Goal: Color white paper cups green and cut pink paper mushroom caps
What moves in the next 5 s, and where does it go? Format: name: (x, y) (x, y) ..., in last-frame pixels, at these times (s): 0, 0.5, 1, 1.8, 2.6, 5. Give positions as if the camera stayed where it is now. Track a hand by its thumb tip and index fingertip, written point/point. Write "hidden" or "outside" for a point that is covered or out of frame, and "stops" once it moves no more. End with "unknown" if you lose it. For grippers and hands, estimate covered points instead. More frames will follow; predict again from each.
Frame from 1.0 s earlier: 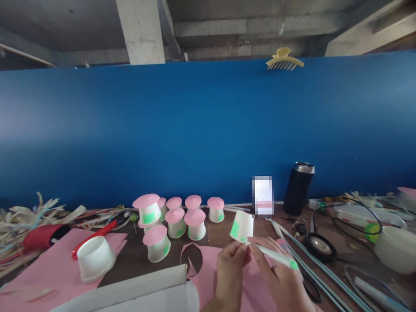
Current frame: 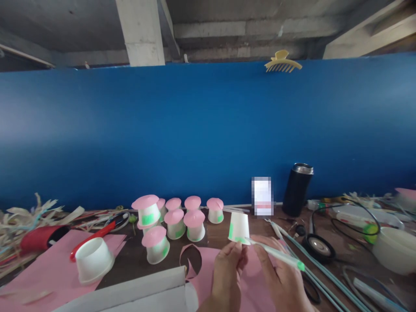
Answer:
white marker with green end: (276, 254) (275, 249) (275, 248) (274, 247) (276, 250) (343, 212)
right hand: (257, 248)/(251, 239) (255, 248)/(249, 240) (256, 248)/(250, 239) (256, 247)/(251, 241) (257, 247)/(252, 240) (320, 202)/(306, 204)

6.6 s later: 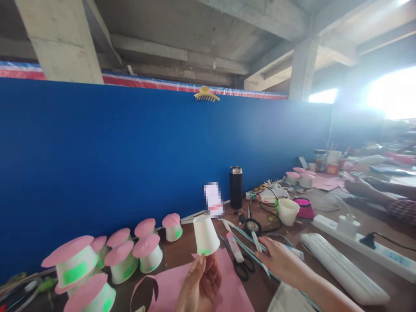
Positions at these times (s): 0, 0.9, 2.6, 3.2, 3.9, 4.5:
white paper cup with green markings: (206, 236) (204, 235) (207, 239) (205, 238) (191, 229) (177, 237)
small glue bottle with pink cap: (235, 247) (235, 247) (231, 240) (231, 229) (229, 229) (228, 230)
left hand: (205, 258)/(204, 255) (205, 256)/(205, 255) (210, 254)/(213, 264) (209, 253)/(213, 261) (197, 244)/(200, 247) (181, 251)/(183, 251)
right hand: (259, 250)/(256, 248) (263, 219)/(260, 219) (230, 239)/(231, 234) (229, 224)/(230, 233) (226, 225)/(227, 231) (224, 227)/(227, 233)

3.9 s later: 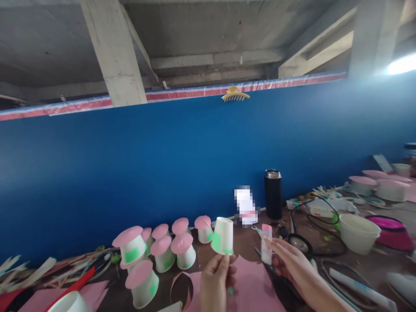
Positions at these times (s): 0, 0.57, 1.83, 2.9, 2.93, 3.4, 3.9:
white paper cup with green markings: (223, 236) (209, 241) (207, 246) (203, 247) (203, 247) (205, 246) (204, 249)
white marker with green end: (314, 267) (314, 267) (314, 267) (314, 267) (314, 267) (314, 285) (316, 272)
small glue bottle with pink cap: (266, 244) (265, 245) (282, 249) (283, 252) stops
left hand: (229, 253)/(233, 257) (213, 257)/(215, 257) (211, 264)/(213, 263) (211, 263)/(202, 253) (211, 263)/(201, 252) (211, 256)/(209, 247) (219, 290)/(228, 298)
right hand: (263, 239)/(264, 245) (261, 241)/(265, 248) (278, 241)/(282, 243) unknown

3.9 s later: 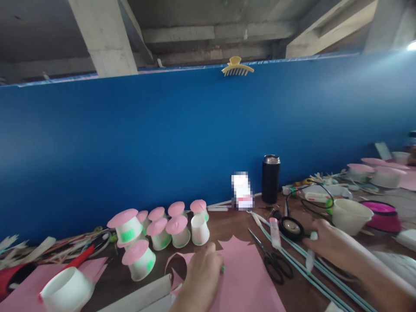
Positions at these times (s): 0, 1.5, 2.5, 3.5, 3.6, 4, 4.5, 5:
white paper cup with green markings: (200, 230) (200, 230) (197, 228) (239, 305) (237, 305) (237, 309) (238, 311) (240, 311)
white marker with green end: (311, 253) (304, 235) (298, 221) (267, 230) (264, 230) (264, 232) stops
green marker cap: (222, 269) (215, 241) stops
left hand: (213, 265)/(220, 273) (223, 308)/(236, 293) (206, 223)/(198, 209) outside/(230, 270) outside/(233, 272) outside/(237, 279) outside/(239, 280) outside/(241, 281)
right hand: (302, 228)/(306, 223) (270, 213)/(274, 199) (269, 211)/(278, 199) (258, 219)/(263, 203) (257, 220)/(263, 203) (256, 220)/(262, 204) stops

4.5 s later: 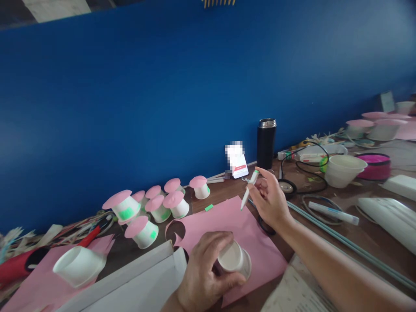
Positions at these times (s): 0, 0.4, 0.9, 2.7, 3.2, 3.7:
white marker with green end: (249, 189) (249, 189) (250, 186) hidden (263, 254) hidden

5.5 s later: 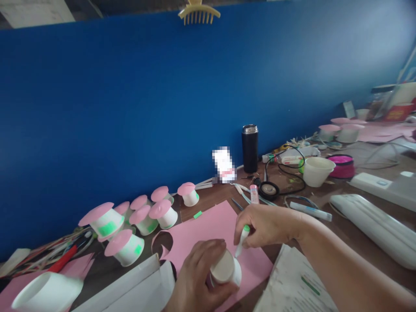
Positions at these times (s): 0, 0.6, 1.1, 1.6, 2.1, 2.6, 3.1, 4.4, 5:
white marker with green end: (242, 241) (238, 238) (236, 236) (233, 232) (228, 229) (227, 228) (226, 227) (217, 232) (216, 234)
left hand: (229, 278)/(226, 246) (228, 280)/(226, 246) (226, 283)/(226, 247) (233, 284)/(226, 247) (236, 286)/(225, 248) (234, 284)/(226, 248) (231, 283)/(227, 248) (233, 284)/(226, 248) (235, 284)/(226, 249)
right hand: (249, 245)/(235, 245) (245, 242)/(231, 244) (242, 242)/(229, 243) (236, 239)/(227, 239) (225, 239)/(223, 237) (226, 239)/(221, 239) (223, 236)/(221, 238) (213, 242)/(215, 243) (213, 245)/(211, 247)

